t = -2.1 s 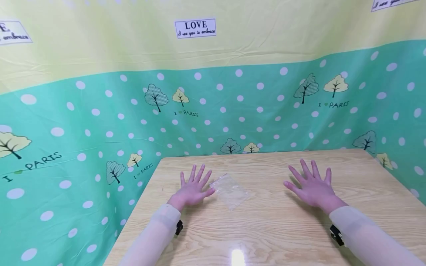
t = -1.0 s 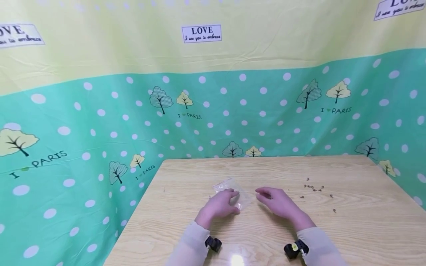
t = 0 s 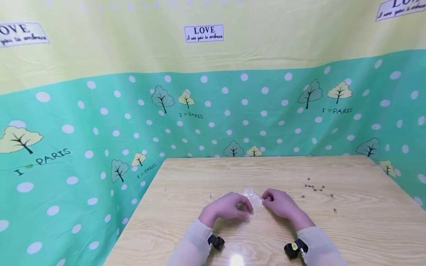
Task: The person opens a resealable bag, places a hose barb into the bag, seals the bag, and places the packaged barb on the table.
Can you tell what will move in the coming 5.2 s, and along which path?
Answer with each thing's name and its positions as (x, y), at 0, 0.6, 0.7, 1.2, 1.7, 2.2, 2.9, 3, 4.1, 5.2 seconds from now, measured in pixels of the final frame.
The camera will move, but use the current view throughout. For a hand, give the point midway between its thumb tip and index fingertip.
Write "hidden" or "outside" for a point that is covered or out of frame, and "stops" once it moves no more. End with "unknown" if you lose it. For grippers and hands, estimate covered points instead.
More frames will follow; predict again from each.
left hand: (249, 217) (249, 206) (248, 205) (245, 205) (242, 204) (254, 198) (255, 203) stops

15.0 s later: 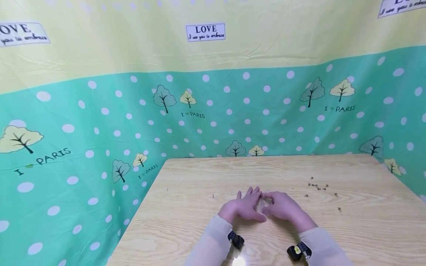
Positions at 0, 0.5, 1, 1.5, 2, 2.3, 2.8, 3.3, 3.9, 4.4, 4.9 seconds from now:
right hand: (262, 205) (264, 209) (265, 205) (260, 205) (261, 208) (258, 203) (259, 204) (259, 205) (265, 208) (282, 199) (327, 204)

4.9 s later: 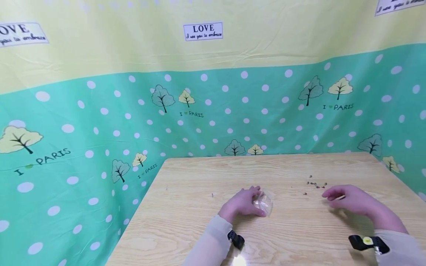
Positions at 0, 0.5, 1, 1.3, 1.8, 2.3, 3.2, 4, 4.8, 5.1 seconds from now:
small metal hose barb: (338, 207) (338, 207) (338, 207) (336, 207) (336, 207) (327, 205) (284, 201) (273, 199) (268, 197) (267, 194)
right hand: (325, 202) (338, 207) (337, 209) (337, 210) (337, 210) (327, 207) (284, 204) (273, 201) (268, 200) (268, 196)

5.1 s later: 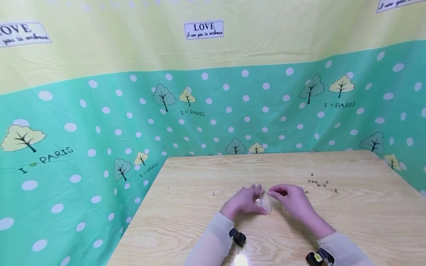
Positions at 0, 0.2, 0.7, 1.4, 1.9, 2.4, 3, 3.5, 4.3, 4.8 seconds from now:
small metal hose barb: (268, 192) (266, 201) stops
right hand: (269, 194) (270, 192) (282, 189) (344, 181) (340, 190) (337, 190) stops

